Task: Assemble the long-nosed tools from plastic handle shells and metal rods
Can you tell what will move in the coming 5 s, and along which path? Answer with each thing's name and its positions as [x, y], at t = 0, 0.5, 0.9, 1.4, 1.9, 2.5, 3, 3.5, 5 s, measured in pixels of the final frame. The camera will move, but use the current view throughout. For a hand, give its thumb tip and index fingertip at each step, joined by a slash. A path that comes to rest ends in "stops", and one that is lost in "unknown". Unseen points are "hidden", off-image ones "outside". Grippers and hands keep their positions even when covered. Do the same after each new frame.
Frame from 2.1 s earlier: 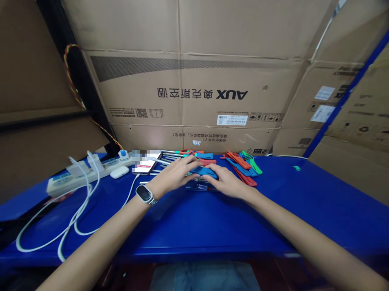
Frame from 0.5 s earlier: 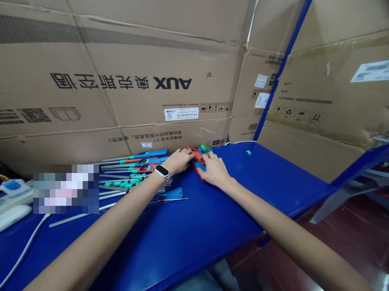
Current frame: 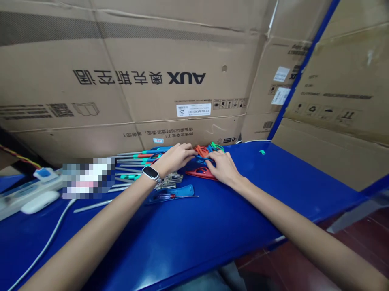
blue handle shell half: [181, 192] [181, 192] [162, 210] [147, 221] stops
silver metal rod: [97, 205] hidden hidden hidden hidden hidden hidden hidden [49, 252]
red handle shell half: [201, 174] [201, 186] stops
clear purple canister with thin tube: [166, 196] [166, 196] [165, 194] [163, 186] [168, 184] [158, 170] [131, 219] stops
blue handle shell cover: hidden hidden [105, 235] [105, 235] [129, 214] [125, 182] [133, 180] [83, 192] hidden
left hand: [193, 157]/[197, 156] [145, 176]/[149, 179] [131, 210]/[135, 211] [151, 203]/[150, 195] [144, 189]/[142, 193] [135, 176]/[142, 173] [136, 169]/[143, 167] [134, 167]/[145, 161] [136, 216]/[140, 212]
right hand: [206, 161]/[204, 162] [169, 174]/[170, 167] [167, 201]/[170, 194] [166, 184]/[169, 184] [173, 191]/[176, 187] [166, 170]/[168, 167] [161, 191]/[158, 192] [160, 172]/[163, 174] [136, 210]/[159, 203]

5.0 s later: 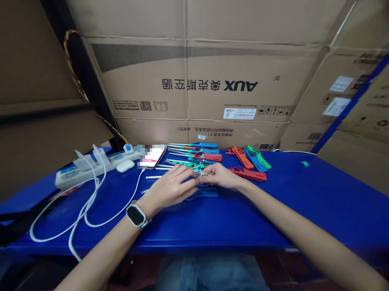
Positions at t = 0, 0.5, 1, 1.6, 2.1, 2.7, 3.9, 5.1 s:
blue handle shell half: [203, 192] [201, 193] [200, 194] [196, 192] [194, 193] [195, 192] [201, 192] [201, 192]
silver metal rod: [147, 192] [147, 192] [140, 206] [137, 203] [131, 204] hidden [139, 205] [139, 206]
left hand: [196, 185]/[196, 184] [194, 191]/[196, 193] [195, 197]/[196, 201] [192, 195]/[192, 193] [190, 192]/[188, 194] [192, 193]/[191, 196] [196, 194]/[197, 189] [198, 199]/[200, 190]
right hand: [197, 181]/[208, 182] [196, 181]/[198, 184] [199, 182]/[196, 185] [199, 186]/[196, 186] [197, 188]/[196, 187] [201, 188]/[196, 183] [207, 190]/[204, 189] [205, 190]/[202, 189]

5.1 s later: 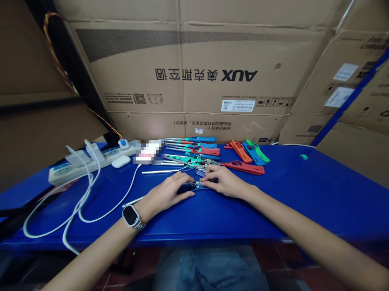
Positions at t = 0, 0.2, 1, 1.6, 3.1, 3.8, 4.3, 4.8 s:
silver metal rod: [134, 201] [134, 202] [136, 201] [136, 198] [163, 188] [164, 184] [166, 186] [167, 187]
left hand: [195, 194]/[196, 184] [195, 195]/[197, 187] [194, 194]/[199, 188] [194, 194]/[194, 182] [173, 187]/[179, 186] [174, 183]/[178, 183] [177, 186]/[180, 185] [175, 187]/[182, 187]
right hand: [202, 184]/[199, 183] [202, 184]/[200, 185] [211, 183]/[207, 184] [198, 177]/[195, 177] [196, 182]/[195, 185] [180, 183]/[180, 183] [180, 185]/[181, 187] [183, 186]/[180, 187]

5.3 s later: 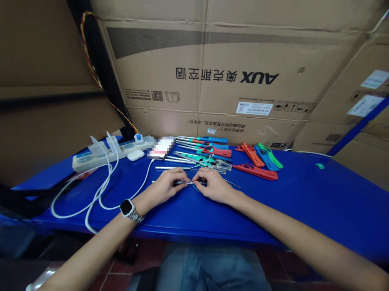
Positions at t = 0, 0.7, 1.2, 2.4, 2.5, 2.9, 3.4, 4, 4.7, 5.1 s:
left hand: [189, 183]/[192, 185] [191, 184]/[193, 184] [193, 184]/[195, 183] [199, 182]/[200, 185] [199, 182]/[200, 185] [197, 181]/[200, 184] [196, 181]/[197, 185] [198, 182]/[200, 188] [201, 182]/[203, 185] [200, 180]/[202, 184]
right hand: [196, 183]/[192, 185] [196, 184]/[193, 185] [206, 184]/[205, 186] [208, 183]/[205, 186] [208, 182]/[205, 185] [207, 183]/[205, 185] [213, 183]/[209, 186] stops

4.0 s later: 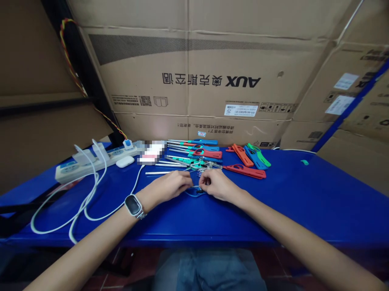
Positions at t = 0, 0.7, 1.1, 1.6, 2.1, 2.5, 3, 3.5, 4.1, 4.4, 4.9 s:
left hand: [189, 186]/[191, 191] [192, 186]/[194, 188] [191, 183]/[193, 187] [187, 186]/[189, 191] [191, 165]/[197, 165] [193, 157]/[197, 158] [191, 155]/[196, 153] [191, 163]/[191, 165] [191, 164]/[191, 166] [195, 160]/[197, 159] [195, 161]/[199, 156]
right hand: [204, 186]/[200, 188] [203, 186]/[200, 188] [203, 186]/[200, 188] [202, 186]/[198, 188] [205, 170]/[203, 172] [207, 161]/[205, 160] [205, 156]/[205, 155] [208, 175]/[209, 176] [202, 161]/[203, 163] [202, 154]/[202, 154] [196, 161]/[196, 157]

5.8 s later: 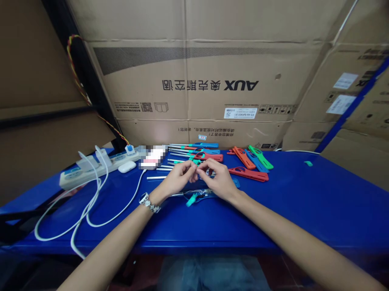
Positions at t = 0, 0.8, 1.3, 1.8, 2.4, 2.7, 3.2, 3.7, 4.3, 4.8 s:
small green trigger piece: hidden hidden [189, 164] [190, 163] [201, 173] [201, 172] [198, 173] [197, 172] [191, 189] [194, 195]
left hand: [199, 165]/[195, 175] [189, 165]/[187, 168] [186, 166]/[187, 168] [186, 165]/[186, 168] [195, 172]/[199, 172] [196, 171]/[197, 175] [197, 178]/[199, 175] [196, 176]/[196, 177] [189, 188]/[190, 190] [190, 192]/[192, 196]
right hand: [199, 170]/[197, 174] [206, 170]/[205, 173] [194, 162]/[194, 164] [195, 161]/[195, 164] [196, 169]/[199, 170] [200, 177]/[199, 171] [200, 172]/[203, 182] [201, 177]/[198, 177] [206, 193]/[203, 194] [209, 198]/[206, 201]

